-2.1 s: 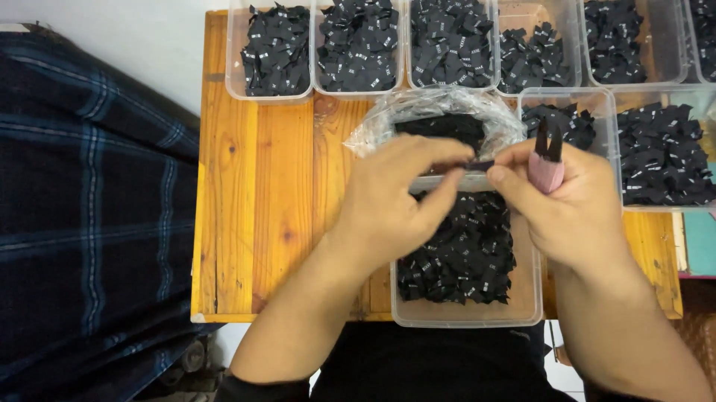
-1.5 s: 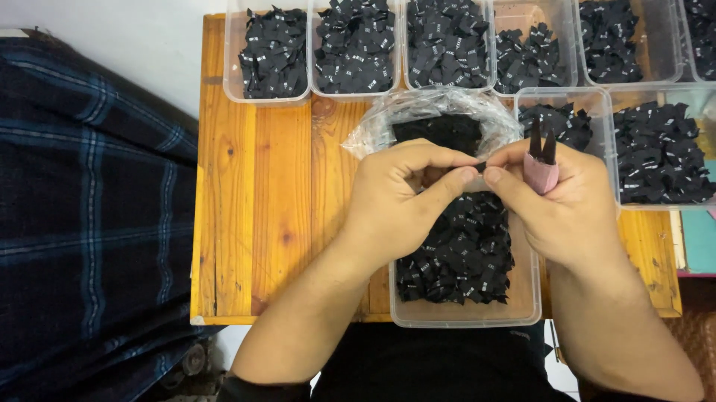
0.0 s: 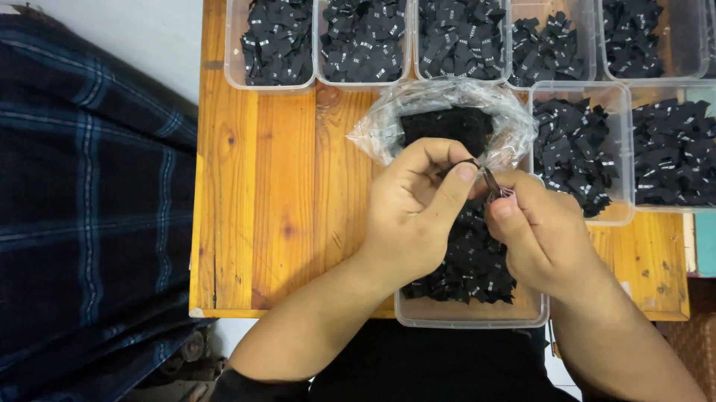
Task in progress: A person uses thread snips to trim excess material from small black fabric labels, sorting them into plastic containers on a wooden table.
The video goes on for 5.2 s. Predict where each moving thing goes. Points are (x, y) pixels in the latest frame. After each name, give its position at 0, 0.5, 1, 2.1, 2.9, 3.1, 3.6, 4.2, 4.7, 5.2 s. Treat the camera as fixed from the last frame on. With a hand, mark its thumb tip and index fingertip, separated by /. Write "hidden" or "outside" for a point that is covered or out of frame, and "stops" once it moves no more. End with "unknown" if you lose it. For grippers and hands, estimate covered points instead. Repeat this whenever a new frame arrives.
pink-handled thread snips: (498, 190) (499, 191) (498, 192) (496, 190) (494, 188) (493, 187) (517, 177) (539, 177) (558, 178) (564, 189)
left hand: (469, 170)/(471, 165) (478, 175)/(480, 174) (478, 177)/(479, 172) (477, 176)/(478, 173) (474, 176)/(475, 175) (474, 173)/(475, 175) (476, 174)/(477, 165) (477, 182)/(457, 186) (478, 177)/(472, 175) (476, 180)/(460, 198)
right hand: (504, 200)/(478, 190) (505, 202)/(489, 207) (503, 202)/(494, 217) (504, 196)/(495, 218) (499, 193)/(498, 219) (498, 191)/(498, 220) (515, 191)/(498, 180) (511, 201)/(534, 152) (531, 187)/(543, 174) (544, 196)/(505, 220)

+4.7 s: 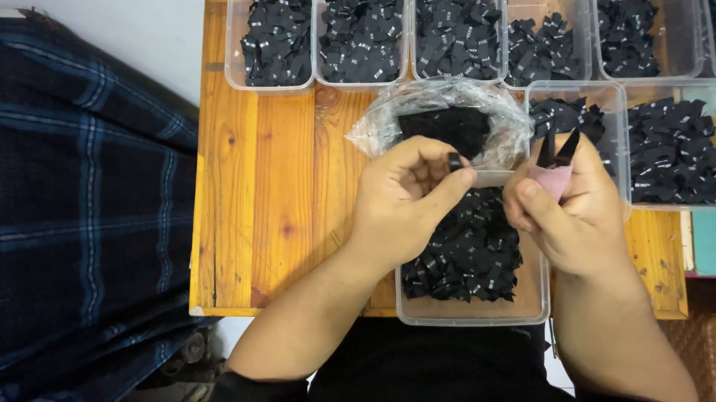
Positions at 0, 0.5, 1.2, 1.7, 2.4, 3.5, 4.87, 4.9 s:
pink-handled thread snips: (550, 174) (556, 184) (547, 183) (561, 182) (505, 185) (504, 197) stops
small black fabric label: (454, 162) (463, 165) (486, 188) (485, 175) (464, 160) (468, 171) stops
left hand: (472, 174)/(466, 171) (470, 177)/(454, 193) (488, 203)/(487, 199) (483, 186)/(491, 169) (462, 169)/(466, 164) (468, 179)/(471, 177) stops
right hand: (525, 183)/(537, 170) (536, 191)/(499, 216) (496, 189)/(502, 177) (520, 185)/(502, 176) (514, 202)/(485, 178) (502, 205)/(489, 192) (504, 203)/(491, 198) (504, 203)/(491, 197)

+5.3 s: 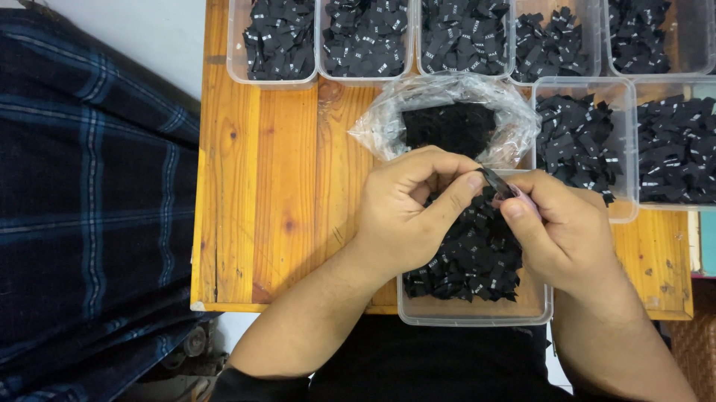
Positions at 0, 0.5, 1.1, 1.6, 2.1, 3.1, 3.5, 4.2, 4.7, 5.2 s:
left hand: (478, 178)/(479, 181) (481, 179)/(482, 182) (480, 182)/(483, 182) (480, 183)/(484, 183) (480, 183)/(485, 185) (478, 181)/(482, 184) (481, 182)/(482, 182) (480, 178)/(478, 185) (479, 179)/(480, 180) (479, 189)/(476, 197)

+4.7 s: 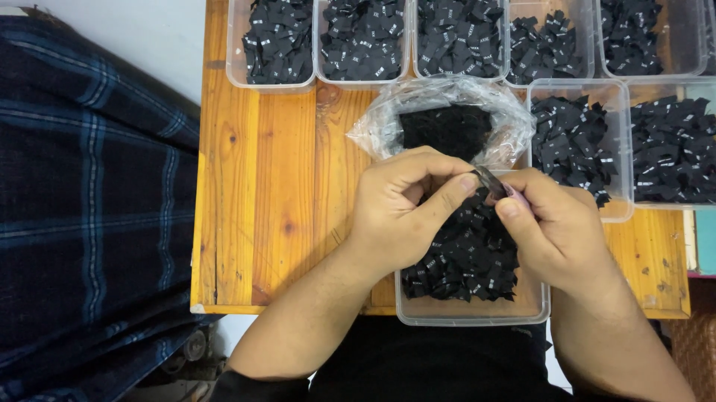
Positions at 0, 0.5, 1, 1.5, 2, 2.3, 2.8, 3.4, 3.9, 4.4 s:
pink-handled thread snips: (505, 192) (504, 199) (503, 198) (545, 189) (570, 174) (597, 128) (547, 89) outside outside outside
small black fabric label: (473, 172) (473, 183) (472, 183) (487, 184) (504, 176) hidden hidden hidden hidden hidden
left hand: (474, 180)/(475, 180) (474, 189)/(472, 197) (473, 191)/(470, 197) (479, 193)/(488, 172) (449, 168)/(442, 205) (386, 185)/(384, 203) (350, 188)/(359, 173) (431, 232)/(431, 238) (430, 226)/(439, 238) (431, 224)/(447, 230)
right hand: (507, 199)/(493, 194) (500, 202)/(487, 196) (500, 201)/(491, 203) (505, 189)/(506, 179) (526, 172)/(528, 176) (547, 124)/(555, 139) (505, 90)/(511, 106) (361, 15)/(367, 28) (312, 3)/(336, 9) outside

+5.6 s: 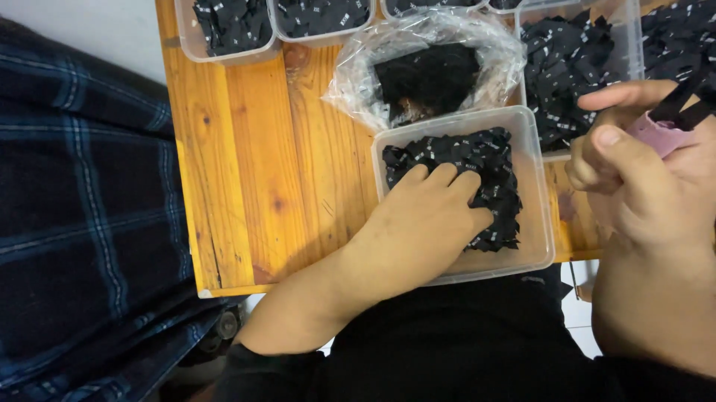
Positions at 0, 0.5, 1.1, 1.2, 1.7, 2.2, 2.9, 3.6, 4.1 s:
pink-handled thread snips: (662, 128) (626, 154) (578, 183) (569, 185) (546, 181) (542, 179) (559, 163) (522, 162) (499, 170)
small black fabric label: hidden hidden (485, 192) (485, 187) (476, 169) (477, 161) (484, 159) (477, 155) (472, 158)
left hand: (456, 221)/(467, 231) (446, 197)/(465, 203) (470, 185)/(480, 151) (468, 181)/(475, 148) (471, 163)/(476, 152) (471, 173)/(470, 144) (482, 171)/(485, 148) (467, 159)/(475, 148) (466, 160)/(473, 161)
right hand: (598, 126)/(588, 102) (567, 152)/(557, 130) (516, 192)/(510, 175) (506, 195)/(502, 180) (487, 171)/(491, 163) (483, 157)/(487, 154) (493, 156)/(499, 152) (529, 171)/(488, 154) (494, 180)/(487, 162)

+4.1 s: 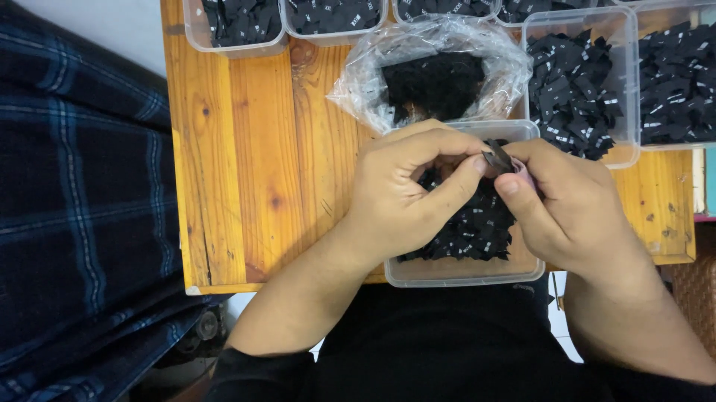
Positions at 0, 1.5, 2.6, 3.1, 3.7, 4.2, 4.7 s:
pink-handled thread snips: (512, 169) (569, 140) outside (534, 108) (581, 139) (588, 162) (558, 170)
small black fabric label: (488, 154) (473, 136) hidden hidden hidden hidden hidden
small black fabric label: hidden hidden hidden hidden hidden (489, 186) (498, 168)
left hand: (481, 156)/(489, 157) (452, 133)/(478, 118) (473, 162)/(475, 157) (463, 221)/(470, 228) (459, 189)/(458, 203) (491, 188)/(491, 183) (495, 181)/(497, 164)
right hand: (507, 179)/(500, 161) (567, 146)/(524, 139) outside (489, 112)/(482, 101) (530, 133)/(521, 119) (535, 162)/(524, 146) (504, 174)/(507, 162)

